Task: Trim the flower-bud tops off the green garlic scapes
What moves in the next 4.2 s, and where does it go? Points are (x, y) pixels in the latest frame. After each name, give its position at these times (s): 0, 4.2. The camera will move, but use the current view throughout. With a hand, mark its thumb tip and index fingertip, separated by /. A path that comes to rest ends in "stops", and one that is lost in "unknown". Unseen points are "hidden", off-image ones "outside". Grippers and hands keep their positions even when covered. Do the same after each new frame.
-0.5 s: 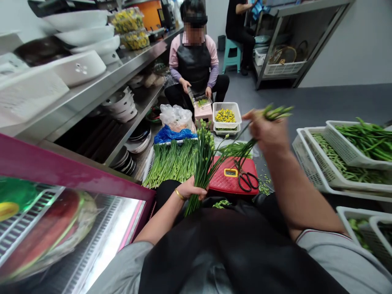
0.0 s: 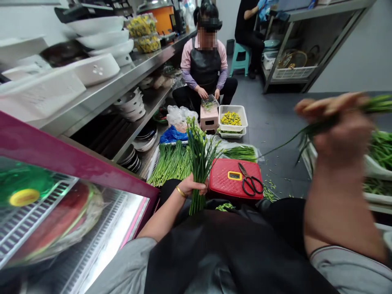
left hand: (206, 187)/(202, 186) (211, 178)/(205, 178)

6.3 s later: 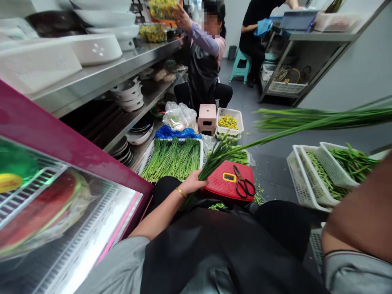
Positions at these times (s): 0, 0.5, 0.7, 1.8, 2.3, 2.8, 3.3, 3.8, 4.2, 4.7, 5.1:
bunch of green garlic scapes: (209, 167) (198, 160) (223, 154) (218, 159) (215, 170) (208, 163) (218, 165) (205, 162) (206, 156) (210, 167) (208, 156)
smaller bunch of green garlic scapes: (292, 156) (304, 179) (250, 168) (275, 146) (334, 132) (297, 139) (272, 144) (259, 151) (247, 157) (252, 152) (231, 168)
left hand: (209, 183)/(204, 179) (210, 166)/(207, 168) (231, 168)/(226, 168) (222, 181)/(215, 179) (216, 189)/(211, 185) (208, 176)/(207, 173) (213, 183)/(212, 179) (215, 168)/(211, 168) (218, 166)/(215, 166) (218, 177)/(220, 174) (216, 163)/(216, 161)

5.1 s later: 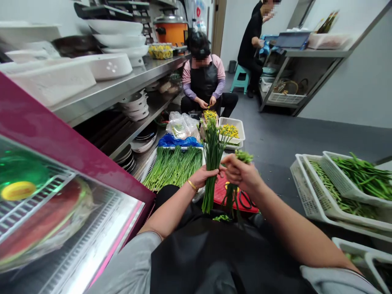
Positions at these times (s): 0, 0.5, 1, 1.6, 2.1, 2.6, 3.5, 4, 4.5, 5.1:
bunch of green garlic scapes: (212, 166) (218, 175) (218, 170) (240, 180) (251, 172) (235, 176) (227, 177) (225, 176) (214, 167) (219, 168)
smaller bunch of green garlic scapes: (236, 178) (228, 172) hidden hidden hidden hidden hidden hidden hidden hidden
left hand: (220, 173)/(220, 171) (220, 181)/(229, 184) (227, 184)/(225, 181) (236, 190)/(242, 191) (246, 197)/(249, 184) (248, 188)/(245, 183) (242, 186)/(232, 182) (235, 188)/(231, 182) (225, 164)/(221, 163) (230, 176)/(227, 177)
right hand: (235, 153)/(228, 161) (235, 140)/(227, 148) (259, 150)/(264, 126) (262, 151)/(252, 161) (259, 169)/(252, 166) (243, 165)/(240, 160) (261, 143)/(258, 144) (327, 90)/(317, 102) unknown

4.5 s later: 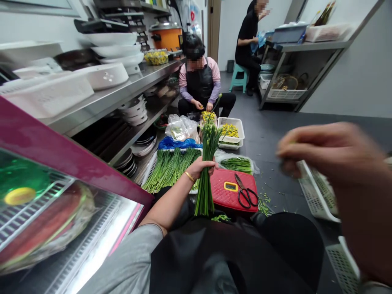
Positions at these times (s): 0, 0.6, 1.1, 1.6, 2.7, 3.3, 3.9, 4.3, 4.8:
bunch of green garlic scapes: (206, 167) (210, 169) (214, 173) (203, 166) (214, 177) (203, 166) (208, 171) stops
left hand: (216, 164)/(213, 163) (219, 176)/(218, 176) (224, 181)/(216, 183) (212, 163)/(211, 163) (224, 187)/(220, 182) (213, 165)/(211, 165) (216, 173)/(215, 174) (227, 174)/(219, 172) (223, 175)/(219, 175)

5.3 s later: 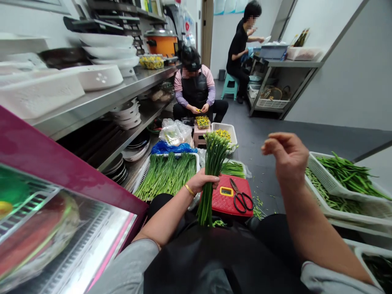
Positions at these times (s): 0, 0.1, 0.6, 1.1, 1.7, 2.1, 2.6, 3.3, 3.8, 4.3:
bunch of green garlic scapes: (211, 177) (212, 180) (231, 194) (221, 166) (215, 184) (210, 180) (211, 180) (210, 180) (211, 180) (217, 176)
left hand: (220, 180)/(219, 177) (221, 184)/(221, 180) (230, 210)/(237, 200) (228, 167)/(223, 162) (221, 176)/(229, 174) (217, 165)/(221, 170) (224, 170)/(221, 170) (226, 172)/(219, 173) (225, 171)/(215, 177) (229, 167)/(223, 172)
right hand: (257, 144)/(259, 140) (236, 168)/(234, 163) (227, 172)/(231, 177) (207, 150)/(210, 152) (222, 145)/(217, 144) (228, 155)/(224, 153) (230, 158)/(227, 158) (228, 165)/(230, 163) (227, 168)/(225, 165) (229, 167)/(229, 165)

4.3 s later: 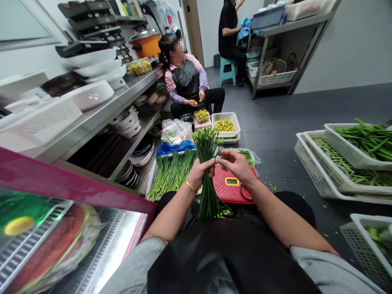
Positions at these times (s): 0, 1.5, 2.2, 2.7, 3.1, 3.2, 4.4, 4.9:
bunch of green garlic scapes: (207, 170) (209, 174) (214, 180) (211, 187) (214, 194) (218, 180) (206, 199) (212, 199)
black scissors: (245, 191) (245, 191) (245, 191) (245, 191) (245, 191) (245, 191) (267, 197) (266, 220)
left hand: (216, 159)/(214, 165) (219, 168)/(218, 168) (228, 182)/(223, 178) (208, 184)/(227, 182) (229, 192)/(227, 179) (223, 184)/(220, 176) (219, 198)/(210, 199) (228, 194)/(219, 197)
right hand: (217, 159)/(220, 157) (225, 151)/(228, 155) (216, 168)/(214, 166) unknown

